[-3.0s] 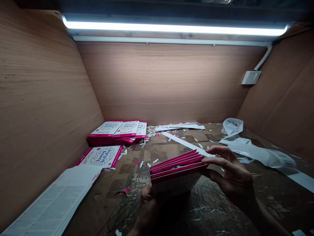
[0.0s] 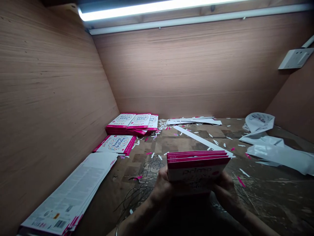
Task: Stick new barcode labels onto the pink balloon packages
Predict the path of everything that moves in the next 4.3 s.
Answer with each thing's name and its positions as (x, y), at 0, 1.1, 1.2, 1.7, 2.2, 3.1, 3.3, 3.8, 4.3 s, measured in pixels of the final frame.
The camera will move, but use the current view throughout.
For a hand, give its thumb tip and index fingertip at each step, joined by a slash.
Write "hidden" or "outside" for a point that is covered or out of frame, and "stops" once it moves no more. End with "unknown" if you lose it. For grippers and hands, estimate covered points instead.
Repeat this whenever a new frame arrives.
stack of pink balloon packages: (197, 170) (171, 167) (170, 168) (171, 166) (172, 166) (177, 188) (185, 195) (194, 195) (187, 186)
white paper strip: (200, 140) (192, 139) (194, 141) (199, 142) (173, 158) (182, 173) (184, 181) (190, 180) (188, 176)
left hand: (192, 190)/(187, 168) (165, 161)/(165, 158) (165, 161)/(165, 159) (166, 161)/(166, 157) (168, 162)/(167, 157) (166, 180)/(168, 167) (171, 187)/(171, 171) (181, 187)/(179, 173) (177, 181)/(172, 171)
right hand: (202, 182)/(206, 172) (183, 131)/(186, 132) (184, 131)/(186, 132) (183, 136)/(188, 140) (174, 154)/(178, 157) (192, 153)/(194, 160) (185, 166)/(187, 169) unknown

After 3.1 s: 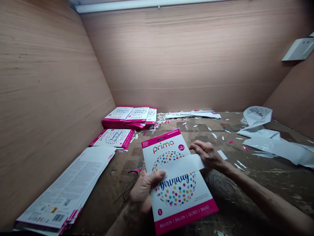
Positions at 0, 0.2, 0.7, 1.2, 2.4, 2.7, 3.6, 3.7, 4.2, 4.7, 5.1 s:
stack of pink balloon packages: (177, 180) (185, 188) (194, 186) (187, 179) (232, 185) (214, 186) (212, 192) (211, 191) (209, 192) stops
white paper strip: (183, 166) (184, 174) (190, 172) (188, 168) (208, 175) (199, 178) (210, 182) (210, 181) (205, 180) stops
left hand: (166, 173)/(167, 160) (171, 180)/(171, 164) (181, 180)/(179, 166) (177, 174)/(172, 164) (190, 171)/(195, 175) (183, 165)/(186, 178) (196, 181)/(195, 179) (197, 181)/(195, 180) (205, 203)/(196, 182) (204, 212)/(204, 184) (203, 213)/(204, 186)
right hand: (193, 147)/(193, 153) (185, 159)/(187, 162) unknown

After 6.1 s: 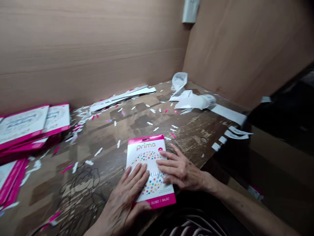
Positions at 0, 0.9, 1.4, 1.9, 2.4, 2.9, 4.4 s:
stack of pink balloon packages: (150, 172) (152, 170) (152, 172) (151, 178) (150, 178) (152, 177) hidden
white paper strip: (152, 167) (154, 165) (155, 168) (150, 173) (148, 174) (150, 173) hidden
white barcode label: (216, 147) (220, 150) (229, 149) (156, 169) (152, 170) (153, 171) hidden
left hand: (148, 208)/(151, 174) (147, 202)/(152, 172) (149, 206)/(151, 174) (152, 212)/(151, 179) (152, 214)/(151, 179) (152, 216)/(152, 178) unknown
right hand: (168, 179)/(160, 170) (226, 154)/(224, 155) (242, 150)/(241, 149) (156, 165)/(161, 168) (155, 165)/(159, 168) (154, 165)/(159, 170) unknown

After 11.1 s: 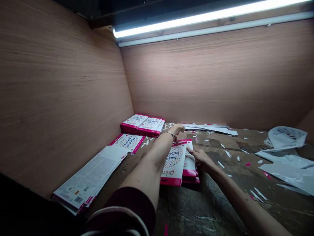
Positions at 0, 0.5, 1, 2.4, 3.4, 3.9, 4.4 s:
stack of pink balloon packages: (179, 161) (171, 164) (177, 149) (195, 151) (177, 154) hidden hidden
left hand: (187, 129)/(184, 129) (161, 151)/(158, 147) (174, 141)/(170, 138) unknown
right hand: (185, 148)/(187, 154) (183, 152)/(187, 159) (186, 152)/(190, 144) (196, 156)/(197, 143) (196, 158)/(190, 155) unknown

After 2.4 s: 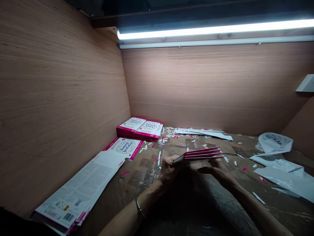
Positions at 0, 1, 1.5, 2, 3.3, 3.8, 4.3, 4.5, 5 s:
stack of pink balloon packages: (199, 157) (181, 160) hidden hidden (203, 167) (204, 166) (188, 180) (182, 178) (180, 175)
right hand: (201, 162)/(200, 149) (202, 165)/(195, 162) unknown

